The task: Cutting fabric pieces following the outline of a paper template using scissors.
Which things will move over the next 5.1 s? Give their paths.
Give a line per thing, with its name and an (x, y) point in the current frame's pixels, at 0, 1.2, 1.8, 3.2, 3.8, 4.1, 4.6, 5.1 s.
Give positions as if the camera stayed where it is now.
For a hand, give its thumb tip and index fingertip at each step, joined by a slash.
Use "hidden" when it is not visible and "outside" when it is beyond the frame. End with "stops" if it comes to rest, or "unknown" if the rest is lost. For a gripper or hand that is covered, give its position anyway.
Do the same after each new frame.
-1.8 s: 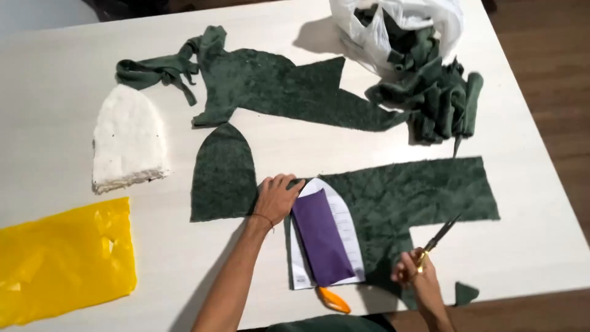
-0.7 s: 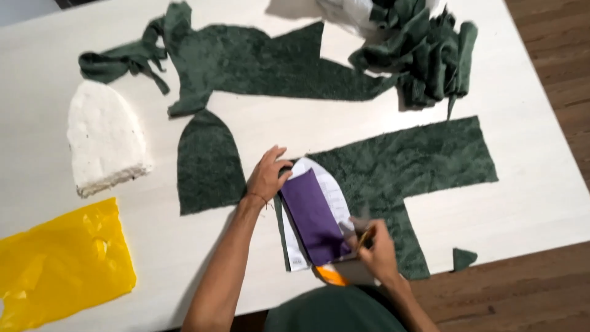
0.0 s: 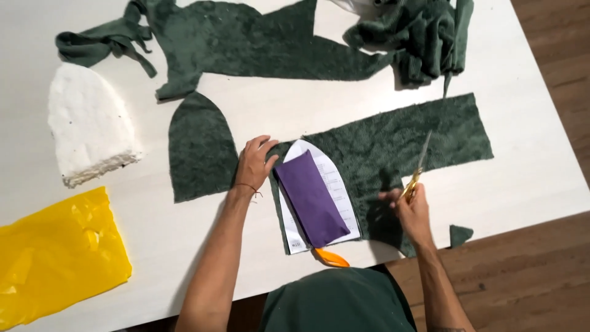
gold-handled scissors: (417, 174) (336, 176) (389, 181) (418, 185) (407, 211) (359, 260) (323, 286) (310, 285)
left hand: (276, 157)/(276, 143) (274, 155)/(266, 157) (278, 164)/(285, 149) (285, 193)/(285, 171) (286, 255)/(284, 235) (283, 268)/(285, 256) (280, 252)/(276, 250) (285, 251)/(282, 256)
right hand: (397, 189)/(403, 191) (315, 201)/(344, 190) (369, 180)/(379, 176) (393, 193)/(400, 197) (413, 227)/(391, 233) (378, 281)/(354, 286) (337, 301)/(335, 321) (314, 296)/(318, 315)

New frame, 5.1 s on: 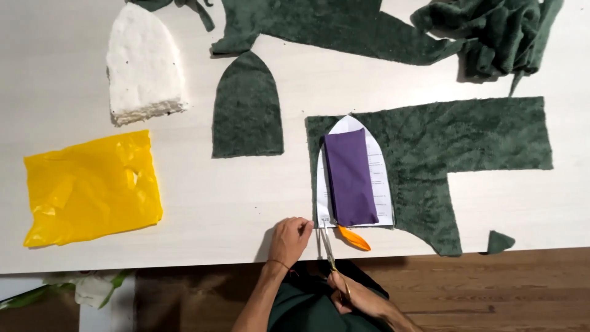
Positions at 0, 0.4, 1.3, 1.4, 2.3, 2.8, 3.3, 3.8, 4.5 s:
gold-handled scissors: (331, 260) (325, 257) (319, 256) (319, 255) (319, 253) (321, 250) (319, 245) (318, 237) (316, 222)
right hand: (335, 270)/(336, 290) (326, 272)/(324, 286) (315, 271)/(318, 284) (313, 269)/(312, 278) (314, 266)/(318, 280) (313, 263)/(314, 277) (312, 258)/(315, 272) (313, 244)/(308, 258) (314, 231)/(312, 246)

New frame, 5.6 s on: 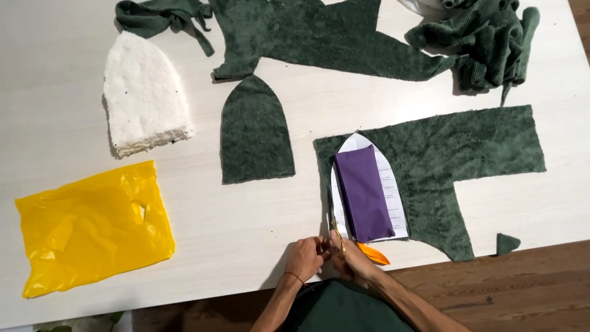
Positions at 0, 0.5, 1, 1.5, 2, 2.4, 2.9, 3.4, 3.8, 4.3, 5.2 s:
gold-handled scissors: (335, 223) (335, 221) (332, 216) (332, 208) (330, 201) (331, 198) (351, 224) (364, 222) (418, 209) (405, 198) (412, 197)
left hand: (330, 249)/(325, 254) (322, 254)/(327, 253) (325, 255)/(324, 253) (325, 257)/(318, 261) (326, 256)/(318, 260) (329, 256)/(319, 259) (310, 213)/(303, 210) (325, 197)/(331, 155) (340, 170)/(345, 152) (339, 160)/(354, 153) (338, 173)/(348, 143)
right hand: (333, 231)/(333, 253) (329, 227)/(330, 246) (326, 224)/(330, 242) (327, 210)/(326, 229) (322, 206)/(324, 223) (323, 204)/(324, 219) (362, 232)/(348, 253) (363, 235)/(353, 250) (401, 206)/(407, 207) (381, 205)/(394, 207) (392, 200)/(406, 204)

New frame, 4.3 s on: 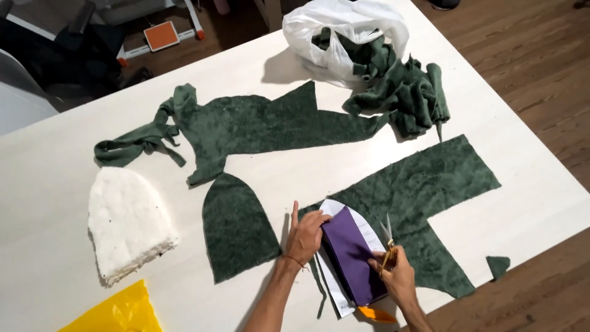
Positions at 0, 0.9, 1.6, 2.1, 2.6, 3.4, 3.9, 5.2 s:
gold-handled scissors: (390, 247) (395, 245) (325, 278) (320, 271) (319, 265) (315, 260) (314, 253) (314, 244)
left hand: (318, 228)/(329, 219) (320, 241)/(321, 211) (315, 253)/(308, 237) (308, 244)/(307, 238) (307, 245)/(306, 239) (305, 245)/(304, 243) stops
right hand: (371, 260)/(384, 258) (378, 253)/(393, 253) (331, 282)/(325, 306) (320, 277)/(321, 299) (312, 272)/(310, 285) (307, 267)/(306, 281) (309, 256)/(303, 273) (310, 245)/(304, 265)

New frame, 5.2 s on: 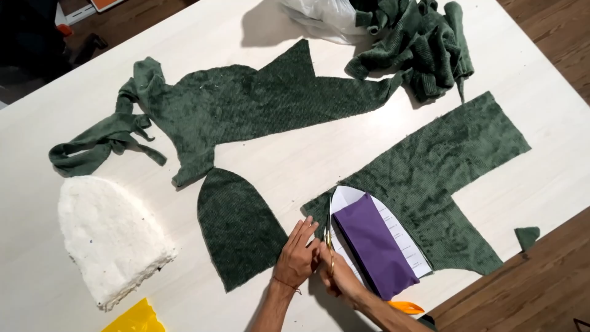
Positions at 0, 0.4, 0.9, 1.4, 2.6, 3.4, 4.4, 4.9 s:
gold-handled scissors: (329, 240) (328, 240) (327, 237) (327, 235) (327, 226) (328, 216) (328, 211) (375, 264)
triangular green fabric scrap with thin tail: hidden hidden hidden hidden hidden hidden (315, 203) (301, 169)
left hand: (319, 246)/(316, 242) (314, 248)/(312, 240) (321, 245)/(317, 211) (311, 251)/(317, 212) (312, 248)/(316, 216) (318, 252)/(314, 218) (315, 247)/(313, 215) (332, 194)/(326, 179)
right hand: (324, 242)/(320, 264) (321, 244)/(315, 263) (322, 241)/(315, 260) (319, 238)/(312, 263) (320, 226)/(316, 247) (325, 218)/(315, 238) (321, 216)/(312, 230) (383, 277)/(375, 291)

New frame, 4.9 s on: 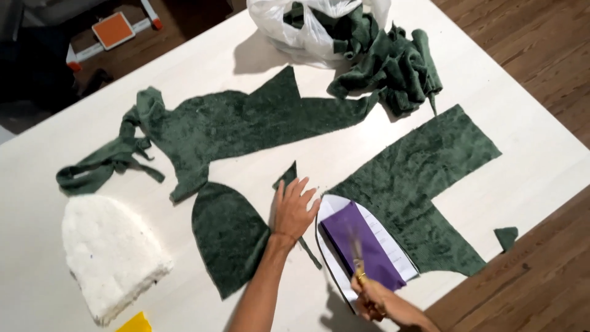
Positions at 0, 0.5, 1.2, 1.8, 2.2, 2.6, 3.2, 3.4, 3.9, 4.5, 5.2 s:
gold-handled scissors: (360, 267) (410, 223) (417, 204) (420, 210) (423, 209) (429, 209) (509, 199) (533, 192) (510, 163) (527, 167) (527, 167)
triangular green fabric scrap with thin tail: (289, 180) (290, 176) (292, 174) (293, 173) (293, 173) (287, 175) (297, 203) (310, 165) hidden hidden hidden
left hand: (318, 202)/(312, 188) (328, 196)/(324, 190) (325, 189)/(320, 194) (324, 189)/(321, 191) (333, 197)/(326, 185) (300, 197)/(296, 178) (294, 202)/(298, 196) (306, 163)/(306, 159) (456, 55)/outside (434, 235)/(245, 224) (243, 276)/(218, 252)
right hand: (367, 279)/(361, 294) (409, 234)/(411, 252) (416, 216)/(419, 229) (417, 220)/(415, 236) (418, 219)/(419, 235) (430, 229)/(427, 221) (501, 217)/(500, 212) (524, 211)/(524, 214) (500, 180)/(510, 178) outside outside/(587, 74)

